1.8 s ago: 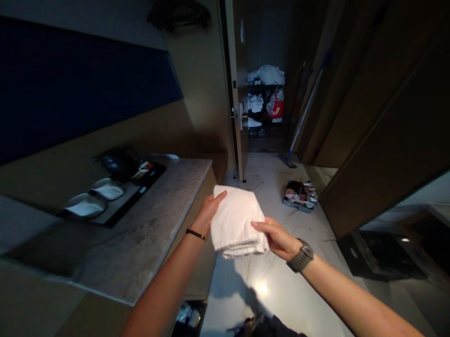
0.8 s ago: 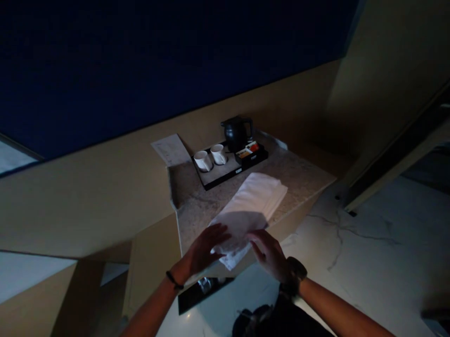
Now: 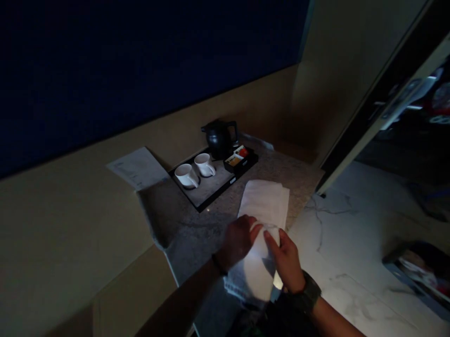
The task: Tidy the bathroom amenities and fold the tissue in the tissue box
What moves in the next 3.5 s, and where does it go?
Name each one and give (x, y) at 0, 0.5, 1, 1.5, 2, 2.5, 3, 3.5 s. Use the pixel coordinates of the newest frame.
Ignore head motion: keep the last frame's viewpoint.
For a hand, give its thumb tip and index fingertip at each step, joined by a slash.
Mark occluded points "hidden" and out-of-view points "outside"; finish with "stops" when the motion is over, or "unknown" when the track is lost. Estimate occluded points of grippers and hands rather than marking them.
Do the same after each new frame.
white hand towel: (260, 229) (262, 215) (263, 207) (263, 188) (230, 197) (216, 218) stops
white hand towel: (247, 285) (247, 285) (247, 285) (247, 285) (247, 285) (255, 231) (259, 212) (261, 205)
left hand: (261, 228)/(256, 223) (253, 217)/(258, 209) (248, 221)/(263, 212) (263, 177)/(255, 177) (229, 188)/(222, 187) (253, 287)/(255, 257) (258, 227)/(258, 222) (261, 235)/(267, 224)
right hand: (266, 231)/(265, 233) (267, 219)/(266, 220) (275, 207)/(268, 203) (273, 184)/(278, 188) (286, 241)/(287, 242) (265, 268)/(264, 282) (274, 240)/(282, 226) (277, 219)/(279, 215)

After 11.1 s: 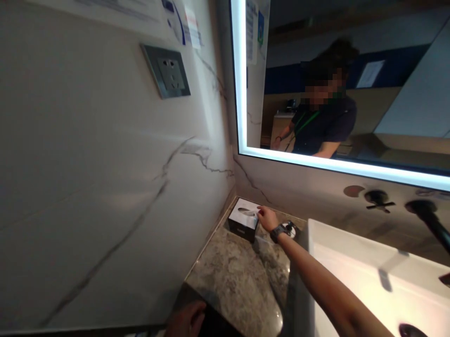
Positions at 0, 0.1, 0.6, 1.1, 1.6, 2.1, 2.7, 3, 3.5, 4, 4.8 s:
white tissue: (248, 212) (247, 210) (245, 208) (249, 210) (248, 209) (240, 204) (244, 204) (242, 205) (243, 202) (245, 205) (245, 205)
right hand: (259, 214)/(257, 209) (255, 211)/(254, 208) (252, 209)/(249, 209) (256, 211)/(253, 210) (252, 210)/(250, 210) (251, 208)/(249, 206) (250, 206)/(250, 203) (244, 208)/(242, 207) (244, 204)/(245, 211) (246, 207)/(244, 208) (249, 205)/(247, 206)

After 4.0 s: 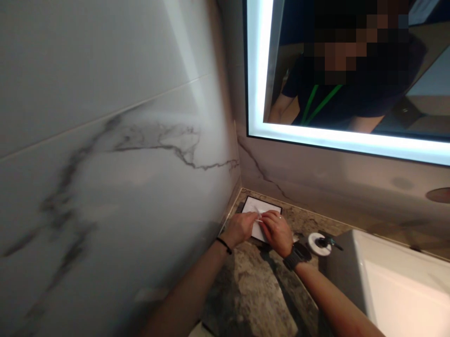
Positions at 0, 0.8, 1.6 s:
left hand: (254, 220)/(258, 221) (252, 216)/(255, 219) (248, 213)/(249, 215)
right hand: (262, 222)/(259, 221) (266, 218)/(262, 216) (267, 217)/(265, 214)

